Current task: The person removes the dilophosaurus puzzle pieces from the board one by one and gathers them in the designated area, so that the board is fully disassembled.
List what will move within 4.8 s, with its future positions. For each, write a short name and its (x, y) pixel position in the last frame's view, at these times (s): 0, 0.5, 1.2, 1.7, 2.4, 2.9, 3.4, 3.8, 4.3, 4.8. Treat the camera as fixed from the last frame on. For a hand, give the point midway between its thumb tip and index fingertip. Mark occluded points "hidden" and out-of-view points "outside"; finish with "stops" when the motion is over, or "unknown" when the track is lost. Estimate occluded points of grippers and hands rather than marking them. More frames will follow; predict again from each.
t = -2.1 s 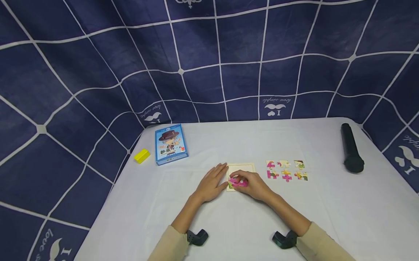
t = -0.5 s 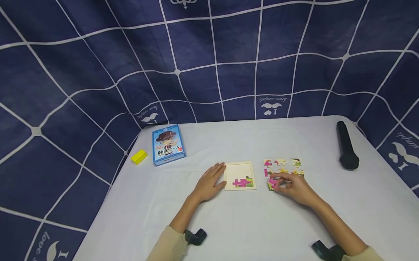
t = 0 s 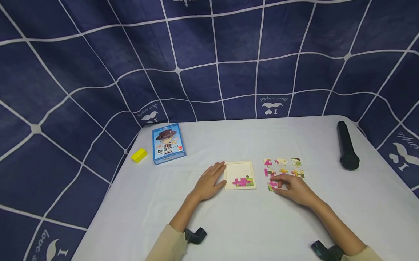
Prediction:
mostly pink edge puzzle piece: (240, 182) (240, 182) (241, 182) (240, 182) (240, 182) (239, 180) (270, 175) (286, 186) stops
right hand: (272, 188) (258, 186) (240, 185) (241, 185) (241, 184) (242, 181) (275, 177) (292, 186) stops

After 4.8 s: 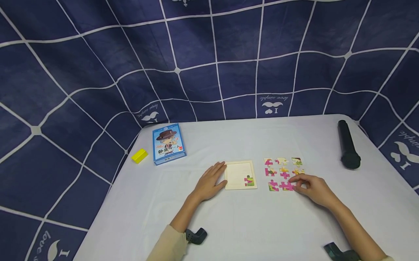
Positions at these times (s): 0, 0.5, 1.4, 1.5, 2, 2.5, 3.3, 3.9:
right hand: (293, 188) (291, 185) (247, 182) (247, 183) (247, 184) (247, 183) (248, 183) (255, 180)

